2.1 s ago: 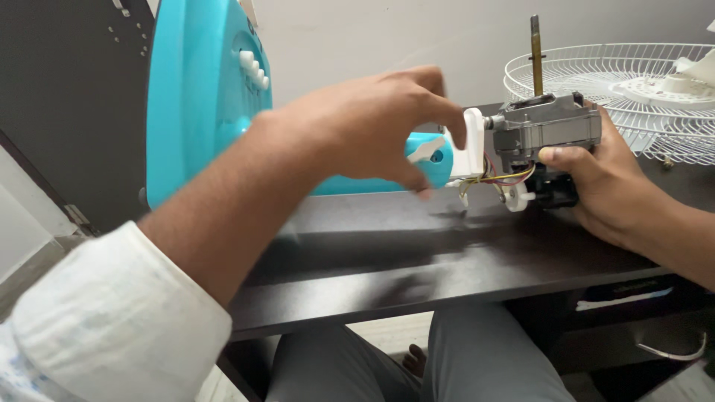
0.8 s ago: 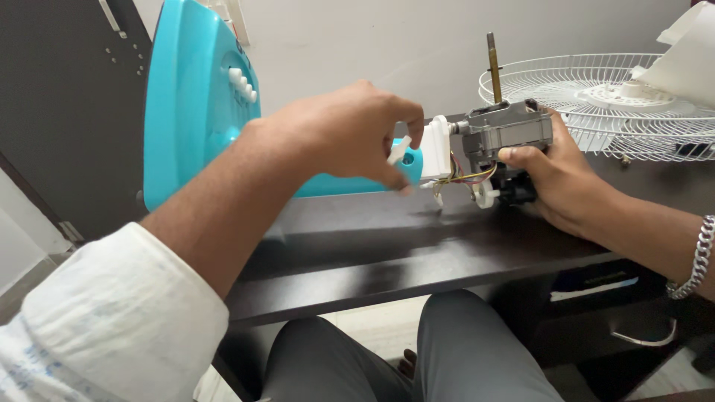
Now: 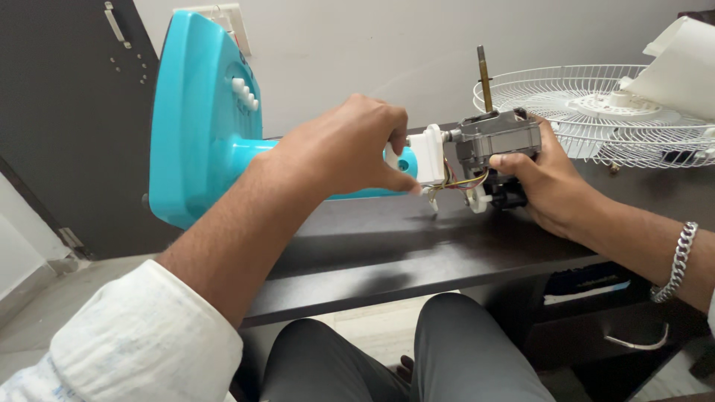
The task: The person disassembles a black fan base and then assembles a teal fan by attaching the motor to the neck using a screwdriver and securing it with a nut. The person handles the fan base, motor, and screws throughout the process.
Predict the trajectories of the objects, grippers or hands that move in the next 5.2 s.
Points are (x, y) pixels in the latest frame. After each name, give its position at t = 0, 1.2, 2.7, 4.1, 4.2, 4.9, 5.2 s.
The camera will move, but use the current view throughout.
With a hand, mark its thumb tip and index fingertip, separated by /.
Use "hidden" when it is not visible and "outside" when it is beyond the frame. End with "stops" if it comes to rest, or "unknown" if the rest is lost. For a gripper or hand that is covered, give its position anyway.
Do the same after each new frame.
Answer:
small brass screw: (613, 168) (613, 168) (613, 168) hidden hidden (629, 199) (624, 150)
small metal nut: hidden hidden hidden hidden hidden (627, 199) (619, 186)
left hand: (401, 194)/(390, 150) (388, 201)/(397, 134) (396, 196)/(399, 141) stops
right hand: (495, 162)/(508, 121) (504, 156)/(510, 124) (516, 152)/(540, 117) (589, 187)/(617, 175) (589, 187)/(617, 177) (644, 199)/(649, 178) (636, 157)/(626, 175)

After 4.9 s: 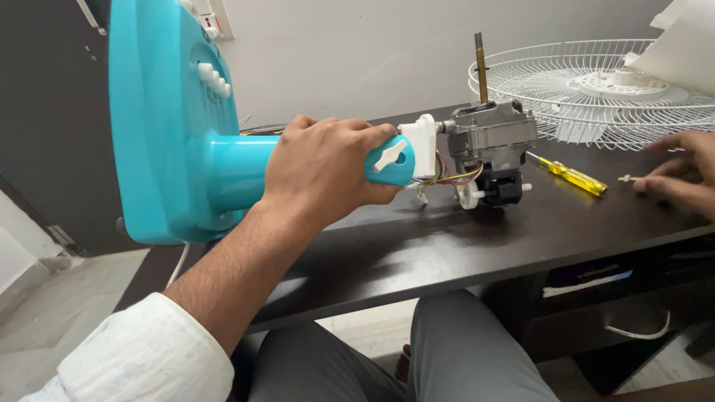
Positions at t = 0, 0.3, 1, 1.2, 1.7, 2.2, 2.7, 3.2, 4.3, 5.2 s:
small brass screw: (628, 179) (623, 130) (589, 129) (589, 132) (569, 128) (600, 116) (576, 122) (471, 185) (468, 169) (454, 91)
small metal nut: (626, 179) (618, 167) (588, 125) (587, 129) (568, 125) (598, 114) (573, 121) (469, 185) (463, 168) (451, 92)
right hand: (642, 179)/(648, 157) (635, 137)/(624, 156) (601, 116)/(584, 151) (605, 119)/(588, 152) (574, 138)/(554, 159) (609, 118)/(594, 144) (591, 115)/(582, 155) (486, 185)/(486, 209) (477, 160)/(479, 203) (467, 98)/(477, 140)

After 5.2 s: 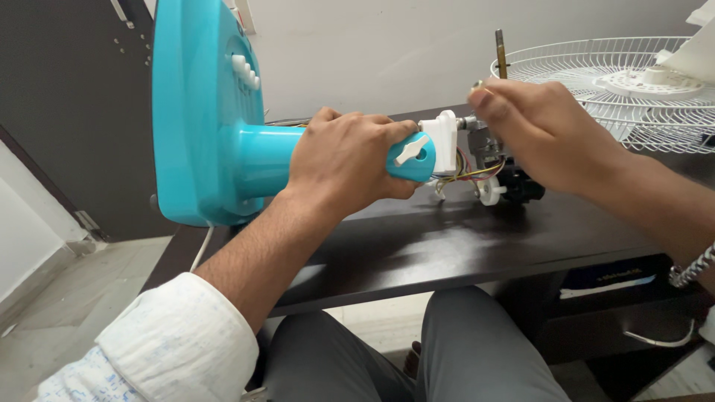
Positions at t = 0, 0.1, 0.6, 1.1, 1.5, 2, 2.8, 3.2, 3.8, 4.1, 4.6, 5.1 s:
small brass screw: (478, 87) (480, 103) (490, 179) (499, 246) (496, 235) (451, 166) (422, 153) stops
small metal nut: (477, 86) (478, 105) (489, 223) (489, 223) (466, 215) stops
right hand: (491, 94)/(498, 137) (493, 85)/(502, 140) (512, 82)/(503, 128) (481, 270)/(459, 226) (492, 253)/(476, 207) (469, 174)/(465, 160) (431, 157)/(428, 140) (431, 161)/(440, 142) (427, 163)/(430, 150) (434, 168)/(431, 150) (481, 226)/(487, 212) (465, 218)/(479, 209)

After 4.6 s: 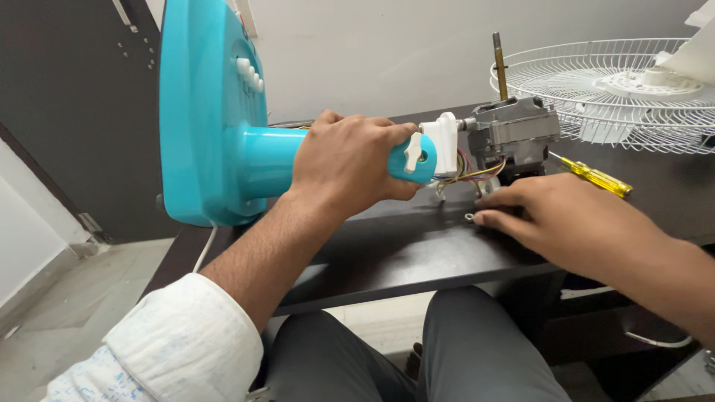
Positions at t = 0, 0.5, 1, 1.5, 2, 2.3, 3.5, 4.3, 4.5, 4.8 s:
teal fan base with neck: (242, 145) (243, 146) (243, 146) (242, 147) (237, 154) (231, 158) (236, 157) (238, 129) stops
grey metal fan motor: (514, 133) (514, 133) (514, 133) (514, 133) (496, 152) (490, 155) (482, 154) (492, 156) stops
white wing knob: (413, 152) (413, 152) (413, 152) (413, 152) (407, 149) (403, 148) hidden (408, 120) stops
small metal nut: (469, 217) (467, 215) (457, 204) (446, 192) (438, 202) (433, 208) (420, 209) (420, 171) stops
left hand: (409, 192)/(412, 133) (408, 192)/(411, 133) (410, 193)/(411, 134) (419, 213)/(404, 132) (426, 184)/(390, 156) (423, 188)/(385, 153) (387, 205)/(413, 146) (397, 175)/(415, 130) stops
right hand: (483, 226)/(489, 212) (468, 219)/(482, 210) (482, 140)/(463, 128) (451, 203)/(438, 169) (446, 206)/(434, 180) (446, 209)/(431, 178) (430, 213)/(422, 206) (429, 177)/(423, 170) stops

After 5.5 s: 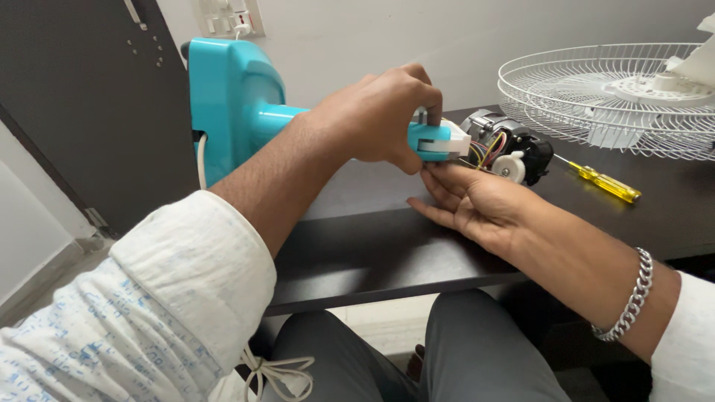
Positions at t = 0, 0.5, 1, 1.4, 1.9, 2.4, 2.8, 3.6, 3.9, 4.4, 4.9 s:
right hand: (440, 163)/(432, 162) (438, 161)/(430, 164) (434, 163)/(424, 165) (436, 163)/(425, 164) (433, 163)/(424, 165) (433, 165)/(424, 161) (434, 163)/(426, 164) (435, 164)/(420, 163) (435, 179)/(416, 168) (424, 190)/(413, 170) (422, 181)/(412, 164)

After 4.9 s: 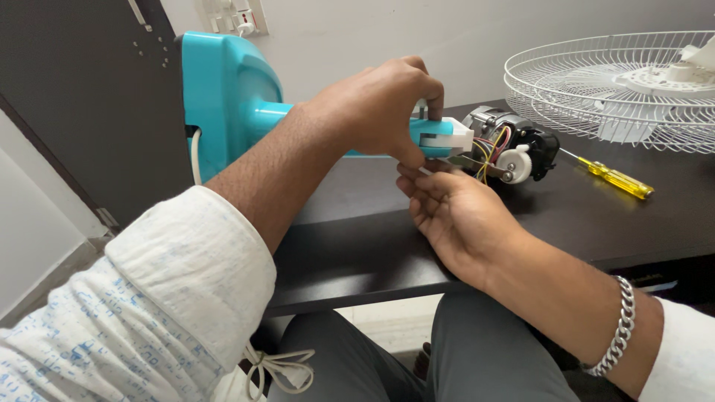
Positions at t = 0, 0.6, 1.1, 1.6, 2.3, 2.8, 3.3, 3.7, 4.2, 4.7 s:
teal fan base with neck: (250, 114) (251, 117) (251, 116) (250, 117) (268, 123) (268, 123) (268, 130) (259, 130) (261, 125) (260, 122)
white wing knob: (421, 107) (420, 110) (420, 109) (420, 110) (412, 110) (406, 110) stops
left hand: (407, 168)/(429, 120) (406, 171)/(428, 122) (407, 170)/(428, 121) (405, 170)/(427, 123) (398, 168)/(416, 129) (407, 134)/(383, 118) (407, 137)/(401, 145) (413, 123)/(407, 137) (416, 129)/(411, 132) (415, 130)/(413, 133)
right hand: (425, 178)/(415, 161) (428, 174)/(417, 162) (424, 176)/(416, 160) (415, 179)/(407, 160) (457, 140)/(454, 143) (509, 90)/(512, 118) (484, 127)/(509, 123) (492, 129)/(517, 109) (499, 129)/(522, 111) (549, 124)/(571, 121)

